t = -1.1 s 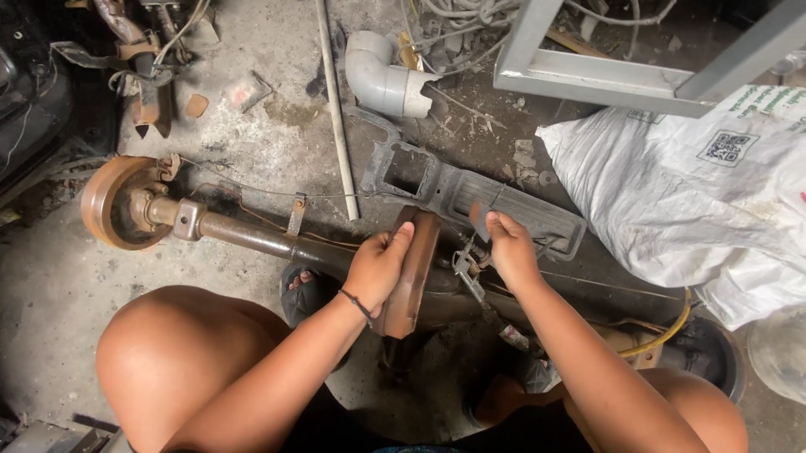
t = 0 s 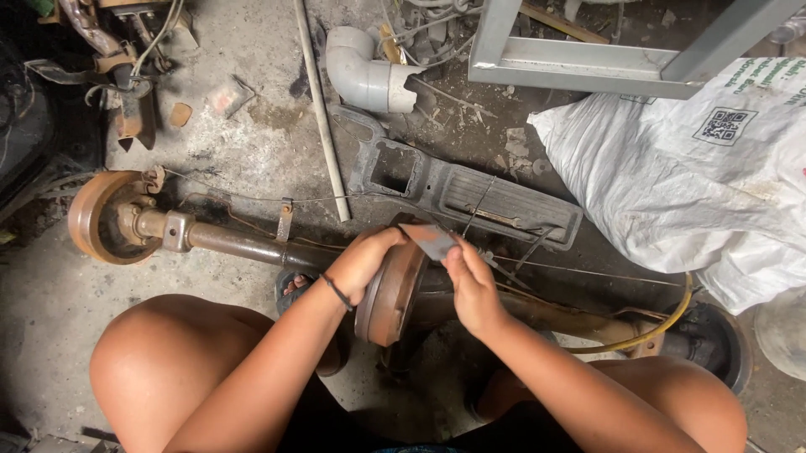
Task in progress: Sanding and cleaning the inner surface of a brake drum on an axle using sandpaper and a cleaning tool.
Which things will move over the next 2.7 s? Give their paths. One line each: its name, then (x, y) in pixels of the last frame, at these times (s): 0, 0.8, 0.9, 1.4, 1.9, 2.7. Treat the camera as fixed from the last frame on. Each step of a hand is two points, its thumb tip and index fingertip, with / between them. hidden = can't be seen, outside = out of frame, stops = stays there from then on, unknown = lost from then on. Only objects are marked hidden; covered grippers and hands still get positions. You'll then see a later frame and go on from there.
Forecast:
rusty brake drum: (392, 282) (418, 261) (415, 262) (411, 267) (419, 287) (447, 294)
grey sandpaper piece: (429, 239) (457, 200) (473, 206) hidden hidden hidden
left hand: (414, 233)/(411, 235) (405, 256)/(399, 276) (407, 259)/(398, 277) (399, 282)/(379, 286) (414, 353)/(405, 341) (395, 279)/(369, 278)
right hand: (454, 251)/(438, 228) (483, 207)/(467, 186) (489, 206)/(486, 202) (466, 250)/(480, 245) (402, 296)/(449, 234) (460, 312)/(484, 248)

